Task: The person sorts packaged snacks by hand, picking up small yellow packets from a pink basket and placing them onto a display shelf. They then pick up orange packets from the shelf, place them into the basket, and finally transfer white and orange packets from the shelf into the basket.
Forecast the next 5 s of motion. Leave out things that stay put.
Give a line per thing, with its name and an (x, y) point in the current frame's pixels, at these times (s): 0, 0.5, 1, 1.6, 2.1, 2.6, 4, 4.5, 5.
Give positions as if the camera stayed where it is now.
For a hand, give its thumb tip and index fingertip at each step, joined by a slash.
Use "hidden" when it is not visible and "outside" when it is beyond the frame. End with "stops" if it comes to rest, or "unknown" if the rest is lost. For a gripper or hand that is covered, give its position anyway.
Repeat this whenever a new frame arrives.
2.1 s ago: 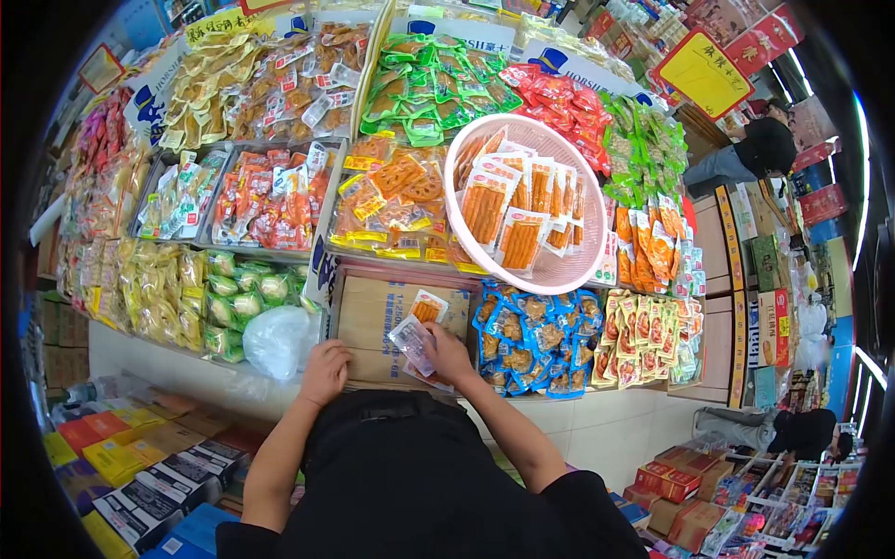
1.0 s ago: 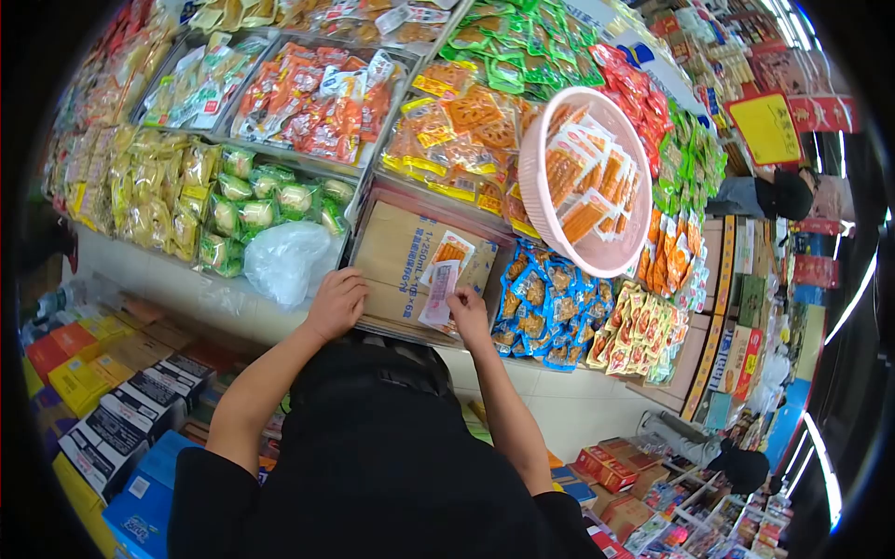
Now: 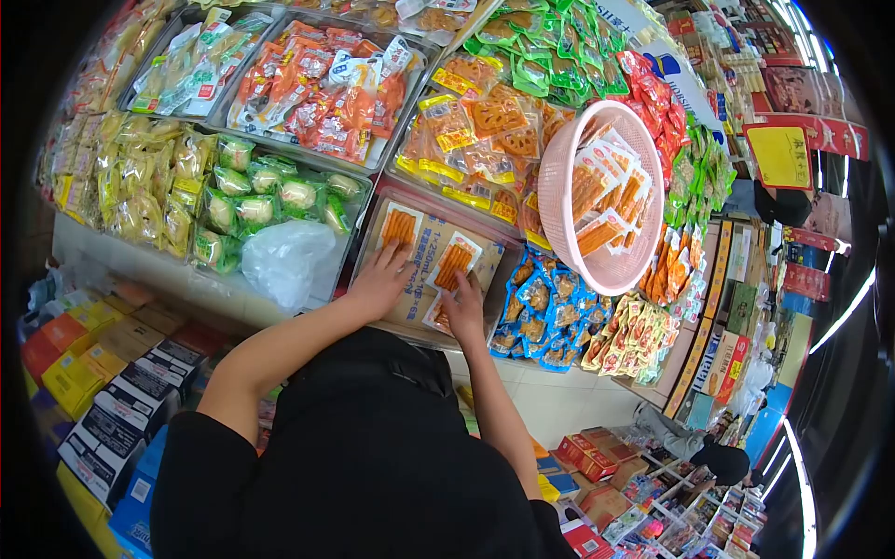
white packet of orange sticks: (454, 263) (425, 247) stops
white packet of orange sticks: (442, 316) (442, 316) (446, 317) (459, 265) (455, 265) (459, 260) (466, 265) stops
white packet of orange sticks: hidden hidden hidden hidden hidden hidden (559, 268) (491, 276) (491, 276)
left hand: (400, 289)/(411, 265) (398, 288)/(411, 264) (399, 299)/(410, 282) (397, 295)/(409, 278) (397, 295)/(408, 278) (399, 297)/(409, 281) (573, 241)/(566, 230) (498, 263)/(502, 247) (467, 304)/(467, 291)
right hand: (444, 295)/(461, 271) (418, 276)/(431, 250) (443, 324)/(464, 301) (461, 281)/(480, 269) (434, 293)/(456, 255) (445, 289)/(455, 256) (559, 325)/(554, 320) (558, 324)/(553, 318) (626, 285)/(598, 274)

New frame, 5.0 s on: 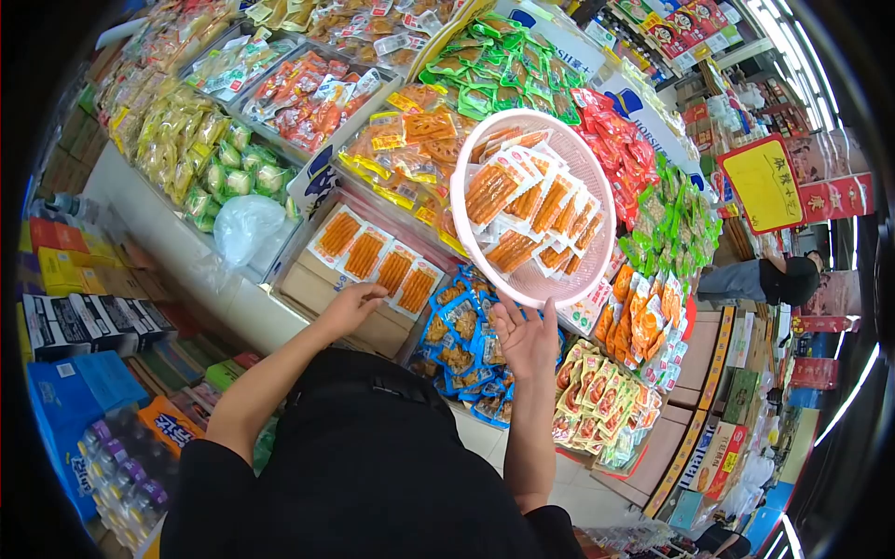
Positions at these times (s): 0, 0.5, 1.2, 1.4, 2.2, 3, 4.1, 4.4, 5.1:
pink plastic basket: (533, 208) (537, 220) (528, 354) (525, 352) (534, 255) (541, 237) stops
white packet of orange sticks: hidden hidden hidden hidden (503, 270) (521, 273) (320, 277) (312, 277) (307, 272)
white packet of orange sticks: hidden hidden hidden hidden hidden (525, 277) (325, 277) (330, 281) (343, 291)
white packet of orange sticks: hidden hidden hidden hidden hidden (527, 281) (325, 280) (330, 284) (346, 294)
left hand: (380, 303)/(385, 293) (358, 314)/(363, 308) (377, 313)/(381, 309) (375, 317)/(380, 312) (396, 287)/(403, 281) (531, 272)/(523, 234) (326, 279)/(314, 246) (337, 295)/(327, 255) (351, 308)/(341, 271)
right hand: (552, 299)/(520, 287) (550, 305)/(540, 295) (526, 440)/(519, 430) (523, 438)/(517, 426) (563, 339)/(549, 334) (558, 284)/(576, 263) (526, 262)/(543, 252) stops

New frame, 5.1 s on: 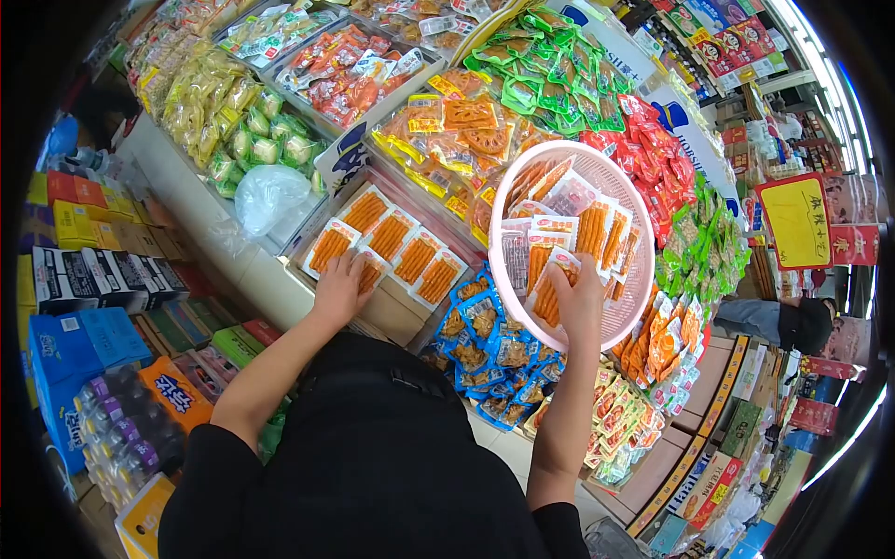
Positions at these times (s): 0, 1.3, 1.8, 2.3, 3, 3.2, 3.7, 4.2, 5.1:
white packet of orange sticks: (365, 277) (385, 288) (383, 288) (380, 291) (380, 291) (380, 291) hidden hidden hidden
white packet of orange sticks: (554, 288) (557, 276) (545, 276) (565, 263) (403, 305) (406, 307) (382, 284) (391, 289) (386, 279)
white packet of orange sticks: hidden hidden (550, 279) (576, 263) (413, 314) (413, 318) (407, 304) (407, 316) (407, 317)
left hand: (368, 292)/(362, 252) (392, 310)/(405, 293) (389, 311)/(397, 298) (399, 303)/(405, 283) (405, 323)/(396, 296) (401, 316)/(393, 294) (382, 288)/(376, 275) (389, 294)/(383, 281) (431, 286)/(437, 260)
right hand: (556, 265)/(572, 260) (472, 286)/(471, 269) (550, 270)/(574, 257) (569, 286)/(580, 283) (416, 321)/(426, 311) (420, 323)/(437, 304) (414, 299)/(427, 272) (408, 317)/(414, 297) (481, 335)/(482, 316)

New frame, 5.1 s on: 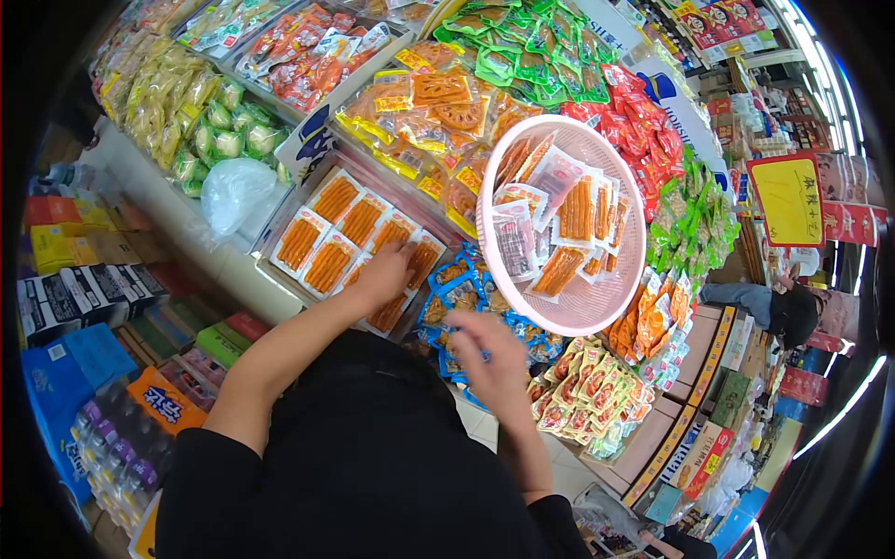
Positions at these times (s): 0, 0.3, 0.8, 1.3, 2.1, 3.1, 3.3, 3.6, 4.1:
white packet of orange sticks: hidden hidden (577, 214) (585, 213) (369, 278) (388, 236) stops
white packet of orange sticks: (575, 211) (575, 211) (570, 211) (577, 217) (388, 323) (406, 310) (395, 307) (367, 267) (361, 220)
white packet of orange sticks: hidden hidden (582, 216) (590, 216) (407, 305) (430, 297) (421, 297) stops
left hand: (409, 271)/(413, 244) (399, 287)/(404, 262) (386, 294)/(389, 273) (388, 295)/(392, 276) (351, 248)/(392, 257) (401, 279)/(396, 263) (403, 291)/(403, 287) (368, 252)/(365, 253) (357, 228)/(355, 197)
right hand: (462, 329)/(461, 309) (595, 237)/(624, 222) (575, 209)/(608, 206) (585, 217)/(600, 206) (395, 324)/(403, 299) (419, 312)/(426, 296) (431, 303)/(425, 295) stops

